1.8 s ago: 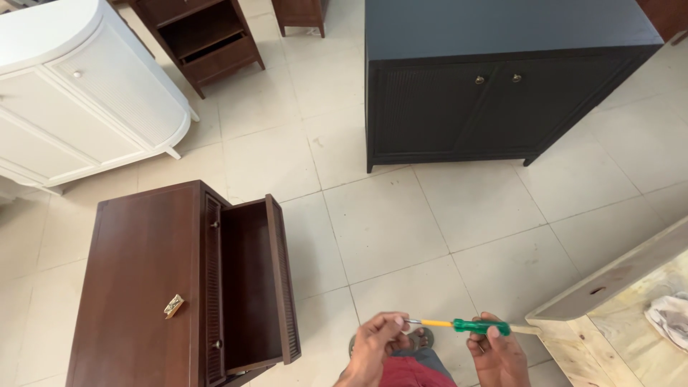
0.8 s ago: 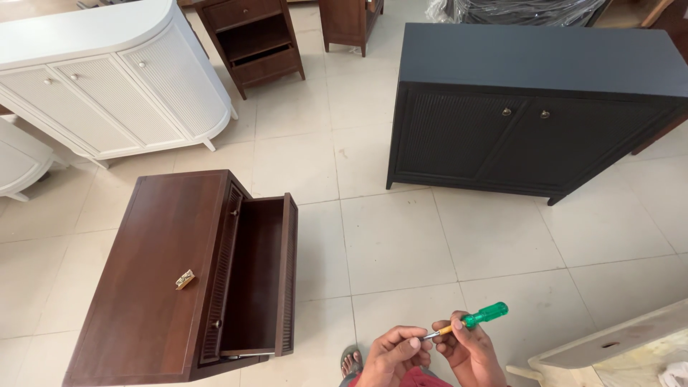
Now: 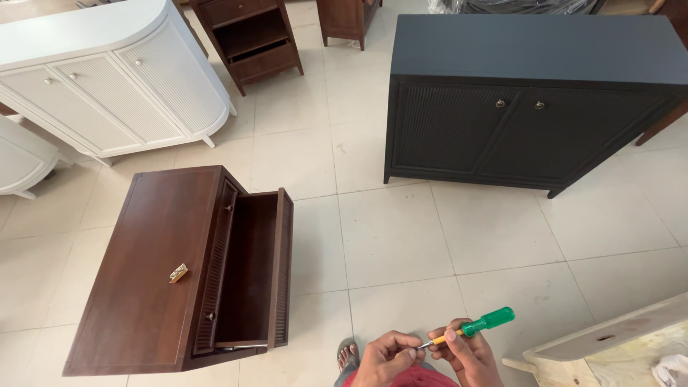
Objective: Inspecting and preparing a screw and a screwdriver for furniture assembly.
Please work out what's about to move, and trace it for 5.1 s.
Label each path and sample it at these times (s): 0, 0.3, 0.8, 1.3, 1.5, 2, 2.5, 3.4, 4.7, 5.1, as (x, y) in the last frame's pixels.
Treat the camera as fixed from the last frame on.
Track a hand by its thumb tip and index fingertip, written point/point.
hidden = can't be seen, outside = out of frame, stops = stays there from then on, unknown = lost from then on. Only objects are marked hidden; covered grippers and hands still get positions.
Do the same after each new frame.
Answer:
green-handled screwdriver with yellow shaft: (467, 329) (472, 334) (501, 332) (516, 330) (513, 329) (525, 327) (517, 330) (519, 327) (509, 325) (515, 325)
left hand: (409, 351)/(416, 345) (415, 356)/(421, 349) (449, 358)/(451, 351) (456, 343)/(457, 338) (455, 341)/(455, 339) (457, 344)/(454, 341) (458, 348)/(455, 347) (467, 353)/(463, 352) (459, 347)/(459, 345) (451, 348)/(453, 340)
right hand: (453, 332)/(448, 329) (457, 337)/(453, 335) (489, 337)/(483, 335) (484, 335)/(476, 330) (482, 336)/(474, 331) (497, 331)/(490, 327) (491, 335)/(481, 332) (493, 335)/(485, 333) (484, 335)/(475, 332) (490, 334)/(483, 330)

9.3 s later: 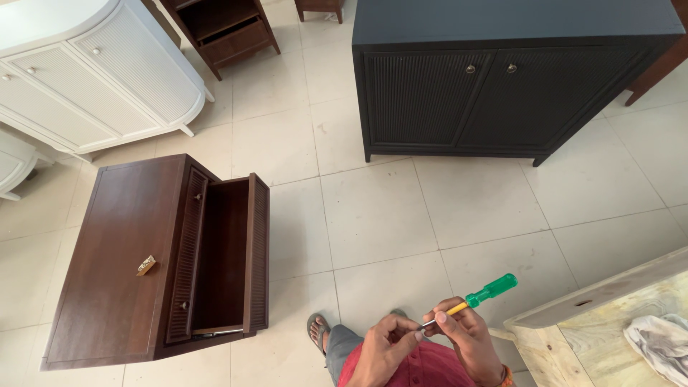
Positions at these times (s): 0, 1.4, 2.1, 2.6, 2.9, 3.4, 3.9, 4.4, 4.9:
left hand: (419, 335)/(416, 331) (411, 332)/(408, 329) (412, 332)/(409, 329) (415, 333)/(412, 330) (417, 335)/(415, 331) (415, 334)/(411, 330) (423, 335)/(415, 334) (405, 331)/(407, 321) (411, 333)/(410, 328)

